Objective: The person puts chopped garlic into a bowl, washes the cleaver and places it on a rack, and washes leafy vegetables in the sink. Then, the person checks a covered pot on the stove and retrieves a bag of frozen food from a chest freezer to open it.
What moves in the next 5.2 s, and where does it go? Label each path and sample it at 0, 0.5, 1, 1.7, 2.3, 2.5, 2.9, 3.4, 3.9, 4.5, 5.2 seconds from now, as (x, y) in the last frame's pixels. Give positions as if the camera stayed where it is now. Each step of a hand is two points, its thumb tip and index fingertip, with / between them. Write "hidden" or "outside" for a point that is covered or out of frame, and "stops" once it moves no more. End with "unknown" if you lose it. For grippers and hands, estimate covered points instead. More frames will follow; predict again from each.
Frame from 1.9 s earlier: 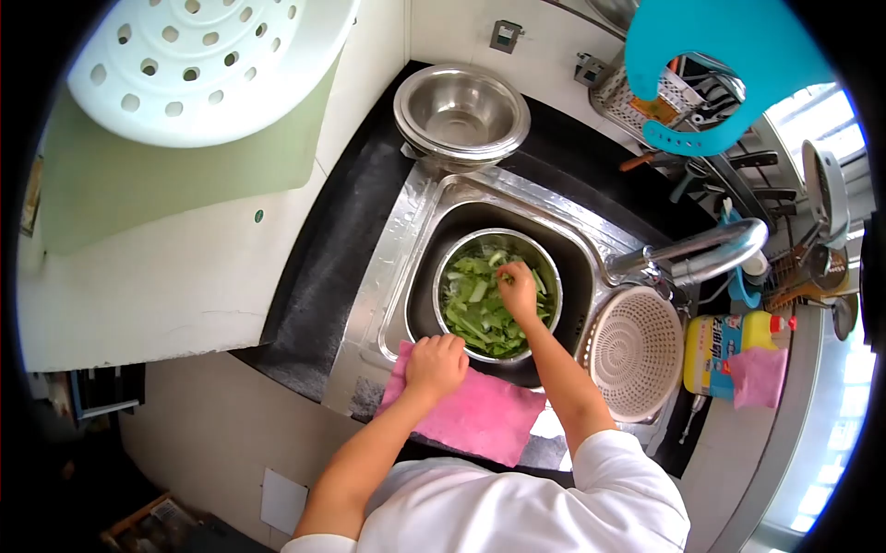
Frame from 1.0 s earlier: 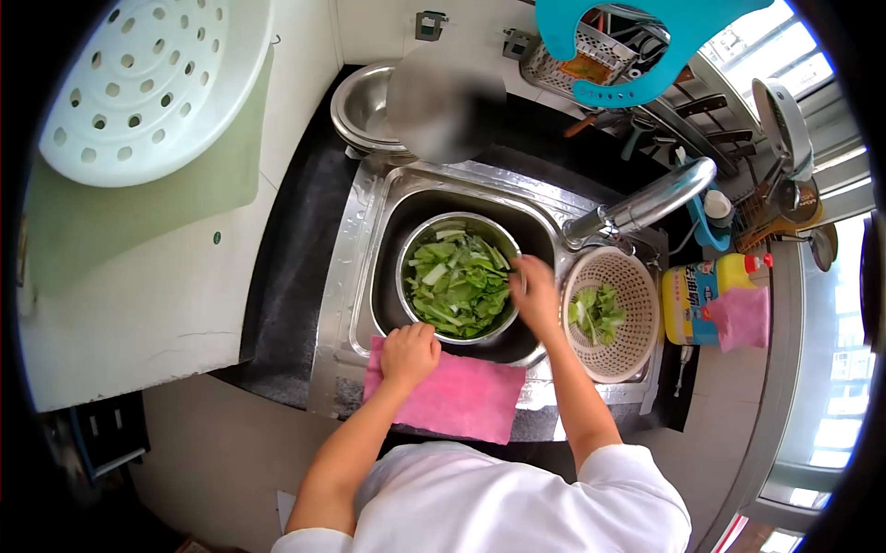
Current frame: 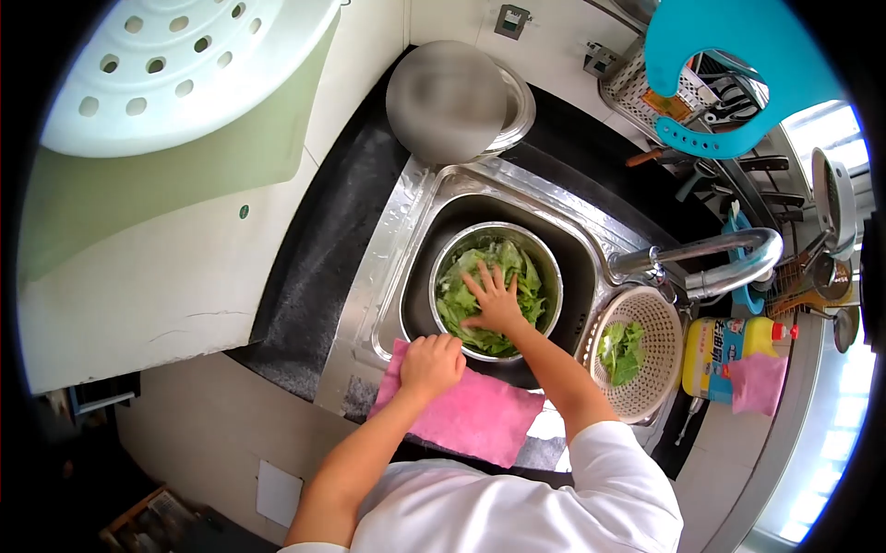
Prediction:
chopped leafy greens: (489, 294) (501, 282) (563, 289) (501, 303) (485, 291) (494, 294) (491, 289) (484, 294) (491, 290) (576, 301) (488, 291)
right hand: (469, 322)/(466, 274) (510, 284)/(518, 264) (561, 298)/(569, 284) (583, 335)/(609, 310) (490, 296)/(488, 274) (520, 302)/(522, 271) (457, 294)/(472, 257) (511, 279)/(510, 273) (473, 276)/(483, 247) (587, 308)/(597, 287) (469, 276)/(502, 246)

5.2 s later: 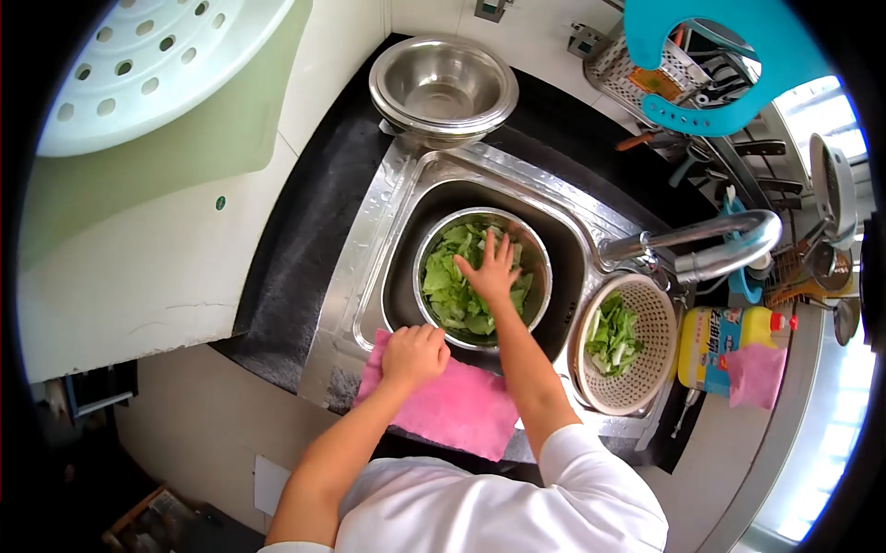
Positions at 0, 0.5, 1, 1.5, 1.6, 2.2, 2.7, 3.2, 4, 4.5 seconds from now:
chopped leafy greens: (473, 279) (475, 281) (475, 286) (476, 281) (495, 284) (612, 343) (612, 341) (482, 272) (505, 296) (653, 341)
right hand: (455, 264)/(488, 233) (506, 281)/(504, 251) (441, 284)/(460, 244) (481, 272)/(489, 246) (504, 274)/(512, 246) (612, 341)/(639, 318) (442, 303)/(457, 269) (490, 266)/(502, 228) (503, 277)/(505, 266) (655, 323)/(669, 311)

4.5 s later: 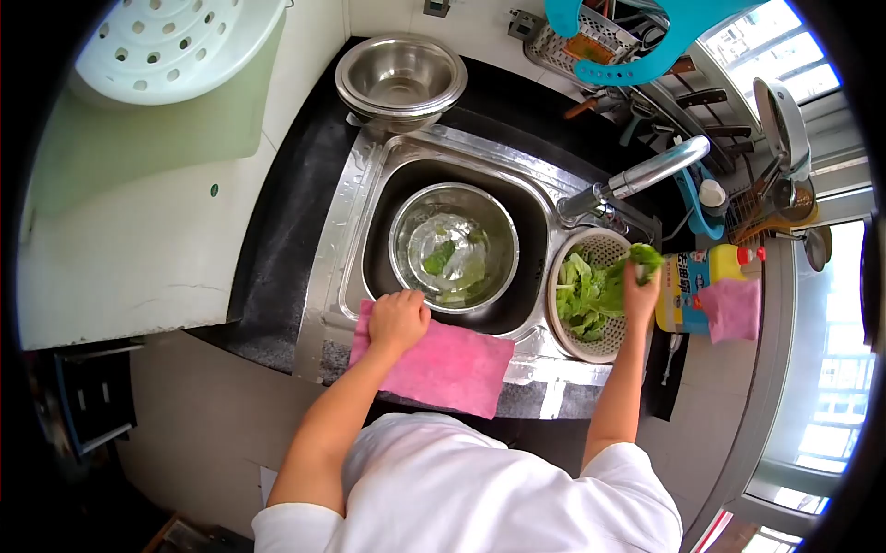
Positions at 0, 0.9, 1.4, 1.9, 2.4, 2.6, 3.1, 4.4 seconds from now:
chopped leafy greens: (620, 281) (584, 285) (584, 285) (584, 289) (595, 295) stops
right hand: (619, 264)/(631, 253) (444, 298)/(443, 281) (457, 260)/(459, 266) (602, 287)/(613, 276) (420, 288)/(419, 276) (430, 289)/(424, 283) (597, 268)/(604, 250) (505, 266)/(516, 253)

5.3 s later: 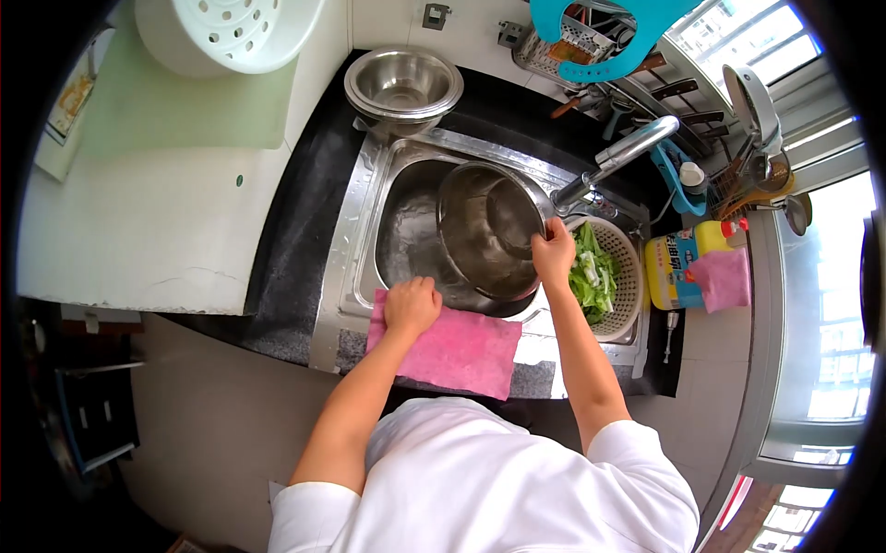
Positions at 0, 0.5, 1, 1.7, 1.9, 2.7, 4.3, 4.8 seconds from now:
large steel bowl: (496, 231) (515, 217) (550, 227) (538, 227) (535, 227) (418, 190) (353, 188) (353, 188)
left hand: (434, 291)/(428, 292) (434, 293)/(428, 290) (433, 292)/(429, 290) (434, 292)/(430, 291) (434, 292)/(430, 291) (435, 297)/(428, 297) (550, 259)/(560, 242) (540, 319)/(555, 290)
right hand: (538, 234)/(543, 235) (568, 258)/(572, 260) (594, 281)/(601, 290) (584, 276)/(593, 285) (580, 274)/(589, 282) (482, 225)/(490, 216) (673, 294)/(665, 278) (638, 297)/(623, 288)

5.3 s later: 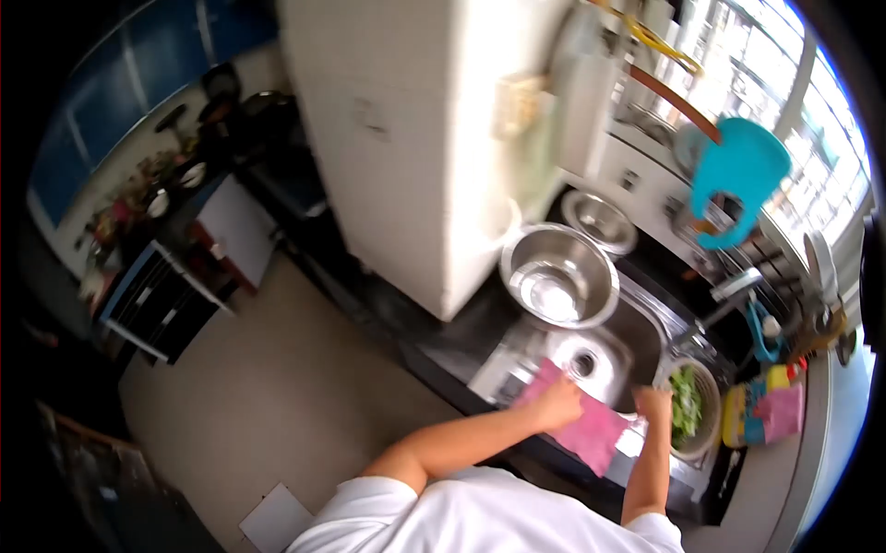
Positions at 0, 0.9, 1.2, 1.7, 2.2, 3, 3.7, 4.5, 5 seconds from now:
left hand: (592, 425)/(603, 416) (268, 303)/(272, 296) (230, 240)/(233, 234) (223, 197)/(227, 197) (222, 185)/(228, 186) (226, 189)/(230, 189) (260, 174)/(264, 173) (256, 273)/(259, 278) (293, 366)/(302, 373)
right hand: (632, 375)/(628, 370) (284, 279)/(285, 277) (263, 203)/(262, 201) (318, 102)/(332, 96) (327, 91)/(339, 90) (322, 104)/(334, 104) (310, 140)/(317, 140) (256, 341)/(265, 344) (286, 454)/(298, 450)

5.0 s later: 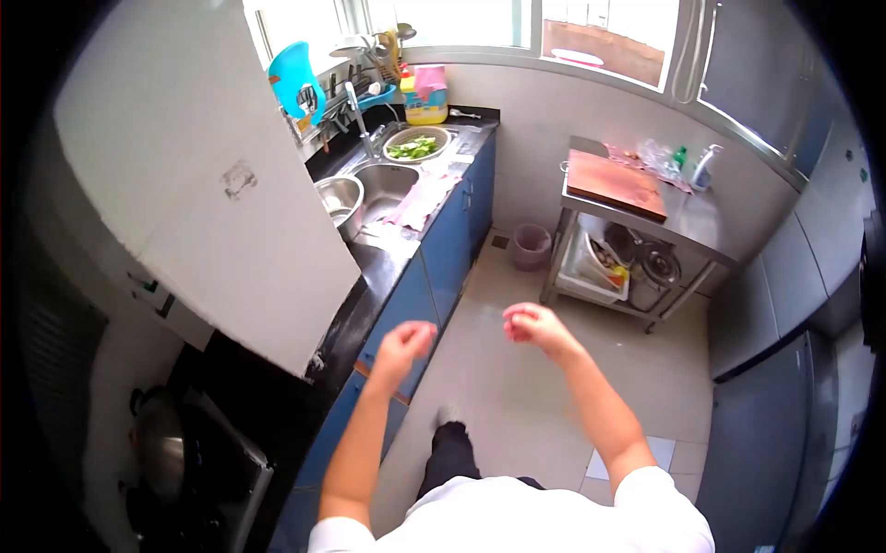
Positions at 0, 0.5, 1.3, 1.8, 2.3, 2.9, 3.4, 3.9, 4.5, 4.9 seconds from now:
grey chest freezer lid: (828, 415) (828, 415) (828, 415) (828, 415) (828, 415) (832, 435) hidden hidden (834, 425) (822, 427)
translucent bag of frozen food: hidden hidden hidden hidden hidden hidden (804, 449) (830, 445) hidden hidden
left hand: (428, 332)/(432, 331) (399, 157)/(377, 148) (684, 284)/(687, 280) (768, 354)/(769, 352) (814, 402)/(818, 401) (832, 409)/(839, 407) unknown
right hand: (515, 319)/(506, 317) (416, 172)/(416, 162) (715, 396)/(711, 395) (781, 447)/(779, 446) (800, 489)/(798, 489) unknown

